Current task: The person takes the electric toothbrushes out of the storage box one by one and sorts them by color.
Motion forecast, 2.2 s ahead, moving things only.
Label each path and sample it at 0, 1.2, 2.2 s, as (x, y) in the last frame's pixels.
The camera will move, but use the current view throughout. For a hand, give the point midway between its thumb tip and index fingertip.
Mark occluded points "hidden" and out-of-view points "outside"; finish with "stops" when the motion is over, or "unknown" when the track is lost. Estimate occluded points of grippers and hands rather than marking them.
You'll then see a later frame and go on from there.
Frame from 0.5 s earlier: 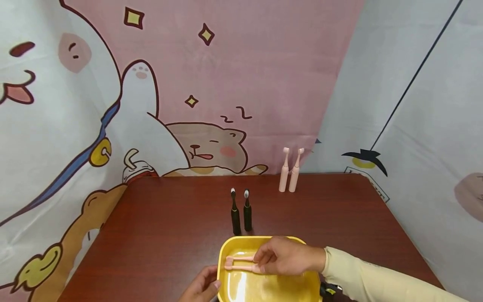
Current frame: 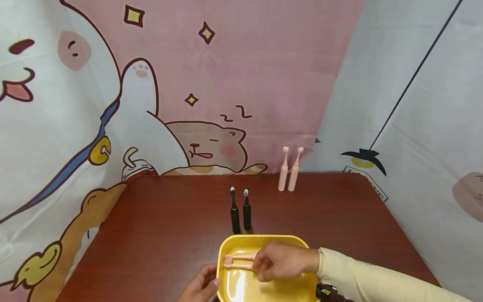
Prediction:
pink electric toothbrush: (258, 268) (265, 290) (276, 293)
right hand: (262, 277) (264, 288) (275, 296)

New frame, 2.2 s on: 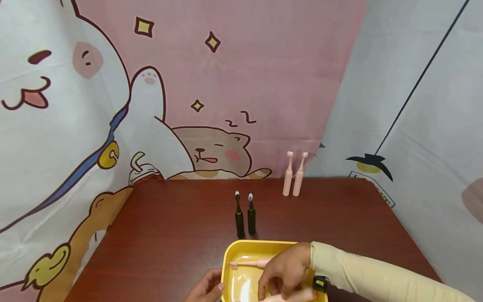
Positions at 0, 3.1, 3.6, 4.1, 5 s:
pink electric toothbrush: (280, 299) (311, 178) stops
right hand: (279, 301) (319, 175) (320, 176) (332, 180) (281, 246)

